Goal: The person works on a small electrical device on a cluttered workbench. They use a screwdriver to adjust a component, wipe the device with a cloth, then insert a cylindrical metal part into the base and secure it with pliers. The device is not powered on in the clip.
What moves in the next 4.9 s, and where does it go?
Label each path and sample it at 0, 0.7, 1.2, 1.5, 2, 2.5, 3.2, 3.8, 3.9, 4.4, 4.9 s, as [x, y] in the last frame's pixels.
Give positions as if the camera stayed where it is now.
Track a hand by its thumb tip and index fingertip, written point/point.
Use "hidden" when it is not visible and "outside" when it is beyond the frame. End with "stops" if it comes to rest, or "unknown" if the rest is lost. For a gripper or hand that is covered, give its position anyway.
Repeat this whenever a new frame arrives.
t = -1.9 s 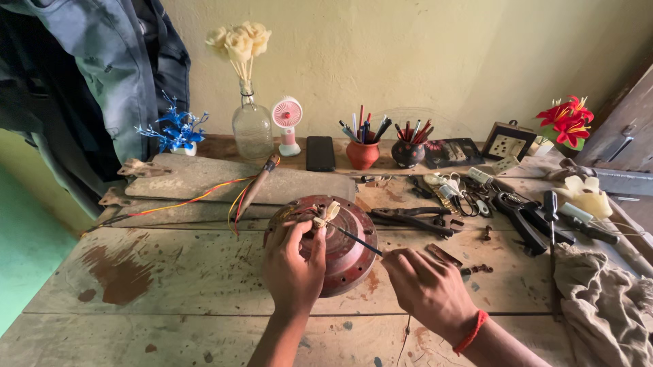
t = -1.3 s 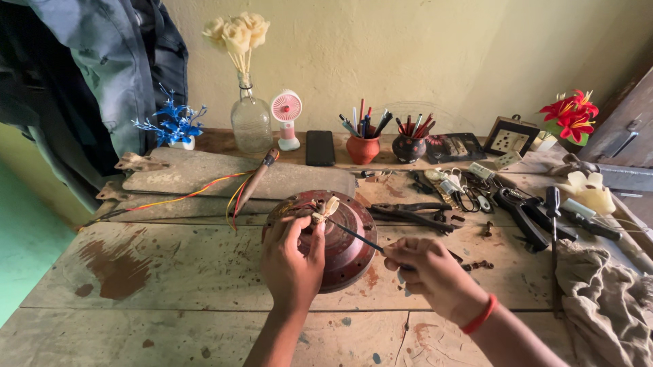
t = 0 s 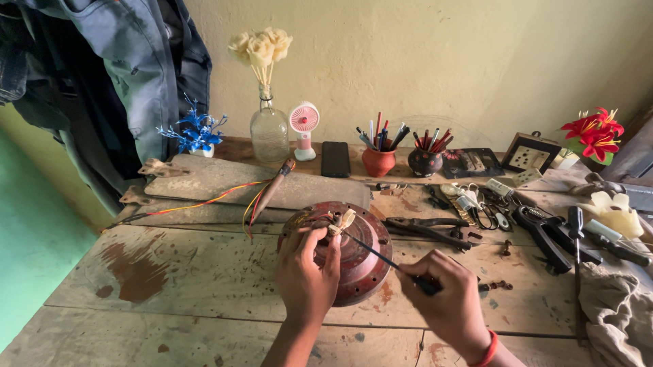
black-handled flat screwdriver: [392, 265] [387, 269] [388, 266] [387, 266] [386, 268] [384, 266] [387, 265] [388, 259] stops
right hand: [403, 277]/[406, 272] [392, 283]/[400, 276] [397, 277]/[403, 278] [394, 276]/[398, 281] [393, 282]/[401, 275] [392, 284]/[398, 276] [393, 275]/[397, 283] [400, 281]/[392, 255] [407, 280]/[388, 248] [409, 287]/[383, 254] [403, 275]/[384, 254]

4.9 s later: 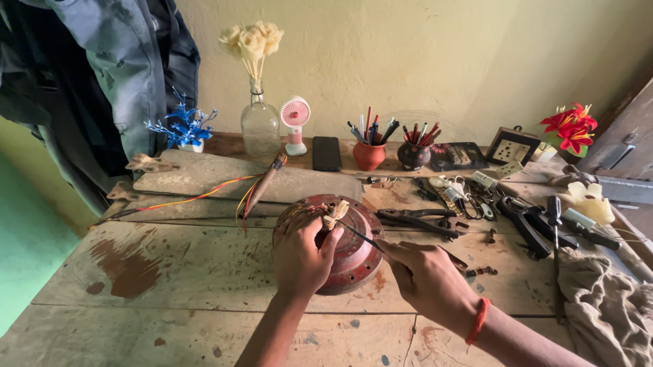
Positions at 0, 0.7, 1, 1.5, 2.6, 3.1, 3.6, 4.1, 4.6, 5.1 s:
black-handled flat screwdriver: [377, 247] [411, 223] [366, 193] [338, 197] [352, 199] [347, 203] [354, 205] [352, 196] [502, 246] [504, 257]
left hand: [341, 228]/[330, 218] [337, 230]/[323, 216] [330, 229]/[321, 221] [332, 227]/[324, 218] [322, 235]/[318, 219] stops
right hand: [395, 261]/[377, 243] [411, 242]/[412, 232] [356, 218]/[359, 194] [340, 220]/[339, 196] [328, 227]/[343, 211] [330, 226]/[345, 216] [346, 226]/[354, 210] [342, 221]/[349, 215] [493, 245]/[489, 228] [509, 258]/[512, 245]

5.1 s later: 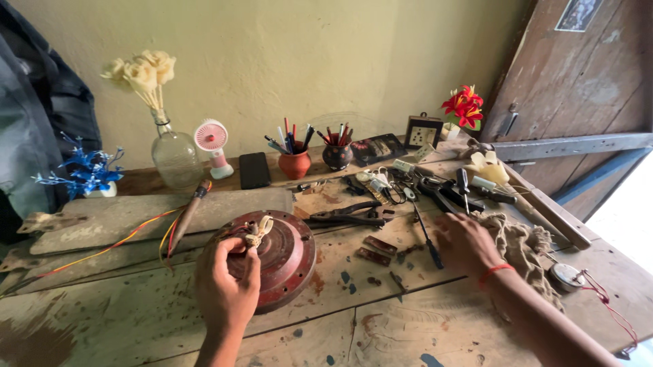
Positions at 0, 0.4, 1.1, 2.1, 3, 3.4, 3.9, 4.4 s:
beige cloth rag: [520, 257] [518, 272] [383, 234] [318, 285] [285, 302] [256, 277] [221, 282] [225, 279]
round maroon fan motor: [261, 261] [260, 262] [255, 260] [255, 260] [255, 260] [255, 260] [234, 260] [241, 259]
left hand: [253, 249]/[241, 242] [252, 251]/[241, 243] [280, 249]/[267, 230] [276, 219]/[264, 215] [253, 238]/[250, 236] [228, 242]/[222, 242] [255, 265]/[245, 257] [269, 272]/[248, 245]
right hand: [436, 232]/[437, 221] [485, 236]/[499, 235] [410, 207]/[412, 197] [332, 214]/[304, 223] [317, 249]/[296, 257] [342, 230]/[339, 223] [272, 265]/[271, 245] [281, 258]/[278, 237]

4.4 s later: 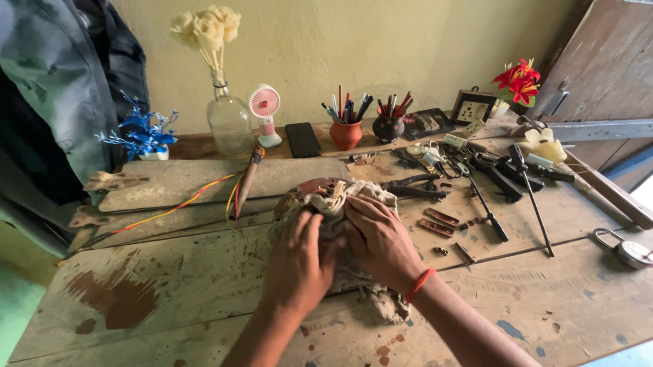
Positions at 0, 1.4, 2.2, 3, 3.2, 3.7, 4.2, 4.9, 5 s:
beige cloth rag: [345, 243] [330, 245] [333, 245] [338, 248] [338, 248] [335, 248] [336, 250] [318, 255] [312, 255]
left hand: [340, 241]/[316, 214] [326, 248]/[314, 214] [326, 246]/[316, 213] [329, 247]/[316, 215] [328, 248]/[318, 214] [328, 248]/[315, 215] [328, 251]/[312, 216] [276, 232]/[267, 242] [277, 225]/[249, 213]
right hand: [349, 228]/[345, 207] [337, 228]/[335, 219] [342, 216]/[338, 206] [342, 218]/[337, 212] [349, 210]/[349, 205] [340, 217]/[339, 209] [336, 227]/[331, 218] [342, 247]/[344, 216] [335, 248]/[342, 214]

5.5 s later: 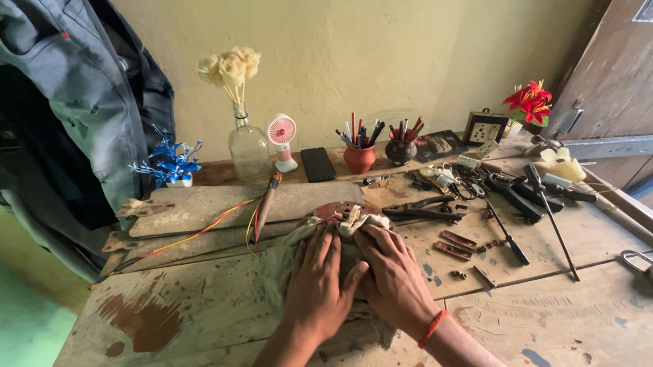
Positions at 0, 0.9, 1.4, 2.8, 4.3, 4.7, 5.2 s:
beige cloth rag: [332, 273] [330, 274] [331, 280] [329, 279] [349, 256] stops
left hand: [362, 264]/[332, 231] [339, 254]/[333, 232] [337, 252]/[333, 235] [340, 246]/[331, 229] [361, 269]/[327, 222] [353, 271]/[327, 223] [357, 274]/[329, 226]
right hand: [365, 270]/[358, 231] [351, 272]/[357, 231] [355, 264]/[349, 247] [356, 243]/[360, 234] [359, 246]/[358, 217] [353, 255]/[362, 225] [335, 258]/[371, 219]

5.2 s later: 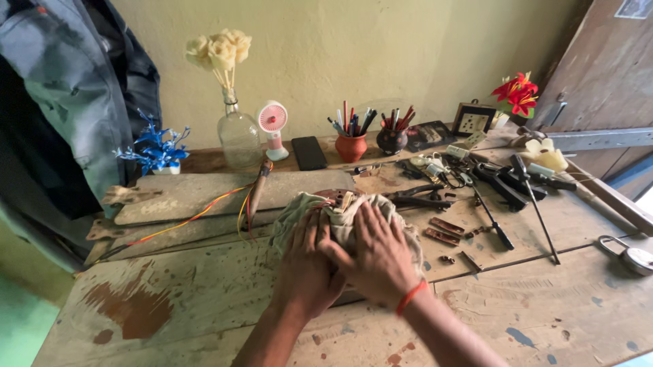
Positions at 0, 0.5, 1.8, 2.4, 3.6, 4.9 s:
beige cloth rag: [344, 241] [343, 240] [344, 240] [343, 237] [365, 232] [371, 236]
left hand: [349, 258]/[321, 211] [348, 262]/[318, 211] [355, 250]/[325, 207] [337, 245]/[330, 238] [340, 227]/[327, 189] [336, 209]/[338, 194]
right hand: [327, 243]/[362, 205] [333, 244]/[365, 208] [359, 234]/[356, 220] [357, 243]/[355, 235] [347, 187]/[345, 191] [350, 180]/[339, 182]

